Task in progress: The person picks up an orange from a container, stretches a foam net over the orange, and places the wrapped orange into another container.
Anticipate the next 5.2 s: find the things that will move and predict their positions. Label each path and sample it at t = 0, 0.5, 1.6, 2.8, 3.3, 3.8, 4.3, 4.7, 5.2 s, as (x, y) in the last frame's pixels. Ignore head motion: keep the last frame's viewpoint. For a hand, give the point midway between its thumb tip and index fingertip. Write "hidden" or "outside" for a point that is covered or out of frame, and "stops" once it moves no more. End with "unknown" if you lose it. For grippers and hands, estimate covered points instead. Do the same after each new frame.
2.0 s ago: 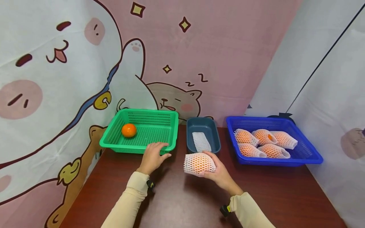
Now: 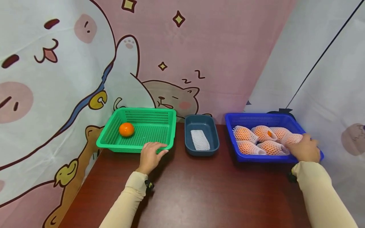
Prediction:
orange in white foam net: (293, 140) (290, 145) (295, 149) stops
orange: (127, 130) (127, 130) (127, 130) (127, 130) (129, 129) (129, 131) (142, 113) (173, 127) (194, 173)
left hand: (171, 149) (171, 149) (171, 149) (153, 119) (135, 120) (137, 129) (150, 109) (181, 123) (202, 170)
right hand: (301, 140) (298, 147) (260, 139) (240, 153) stops

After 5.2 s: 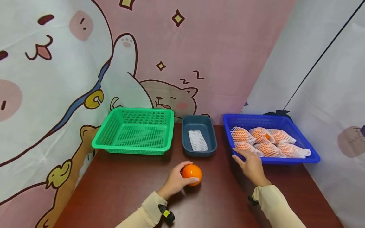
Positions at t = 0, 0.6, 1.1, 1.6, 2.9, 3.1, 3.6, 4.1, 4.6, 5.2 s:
left hand: (200, 171) (195, 174) (194, 173) (194, 172) (161, 150) (161, 150) (161, 150) (161, 149) (162, 150) (187, 146)
right hand: (238, 154) (238, 153) (238, 153) (238, 153) (233, 138) (209, 126) (198, 135) (199, 136) (203, 131) (201, 147)

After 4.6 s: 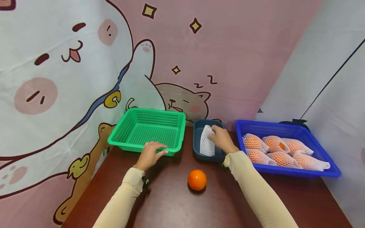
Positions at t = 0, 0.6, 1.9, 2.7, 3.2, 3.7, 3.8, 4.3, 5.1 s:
orange: (197, 180) (197, 180) (197, 180) (197, 180) (198, 182) (197, 169) (196, 163) (203, 160) (195, 162)
white foam net: (207, 141) (203, 148) (203, 158) (211, 158) (211, 159) (212, 157) (212, 157) (212, 155) (205, 153)
left hand: (172, 151) (196, 148) (205, 155) (198, 158) (205, 177) (203, 166) (201, 161) (203, 155) (200, 159)
right hand: (214, 135) (211, 151) (211, 153) (218, 157) (218, 158) (217, 156) (216, 156) (209, 156) (209, 158)

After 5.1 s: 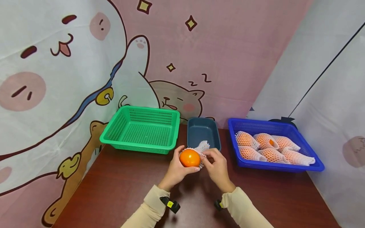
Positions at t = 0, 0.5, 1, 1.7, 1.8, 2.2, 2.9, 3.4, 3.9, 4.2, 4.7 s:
orange: (190, 159) (191, 157) (189, 156) (187, 154) (189, 154) (190, 160) (189, 154) (188, 154) (196, 166) (198, 163) (197, 168)
white foam net: (200, 151) (194, 148) (192, 146) (190, 146) (191, 146) (190, 154) (189, 152) (189, 153) (196, 166) (196, 163) (195, 168)
left hand: (195, 157) (191, 154) (191, 154) (190, 151) (192, 152) (193, 155) (189, 153) (188, 154) (192, 163) (190, 160) (196, 164)
right hand: (204, 155) (206, 155) (205, 156) (201, 157) (201, 153) (204, 154) (200, 158) (197, 165) (201, 162) (202, 163) (199, 168)

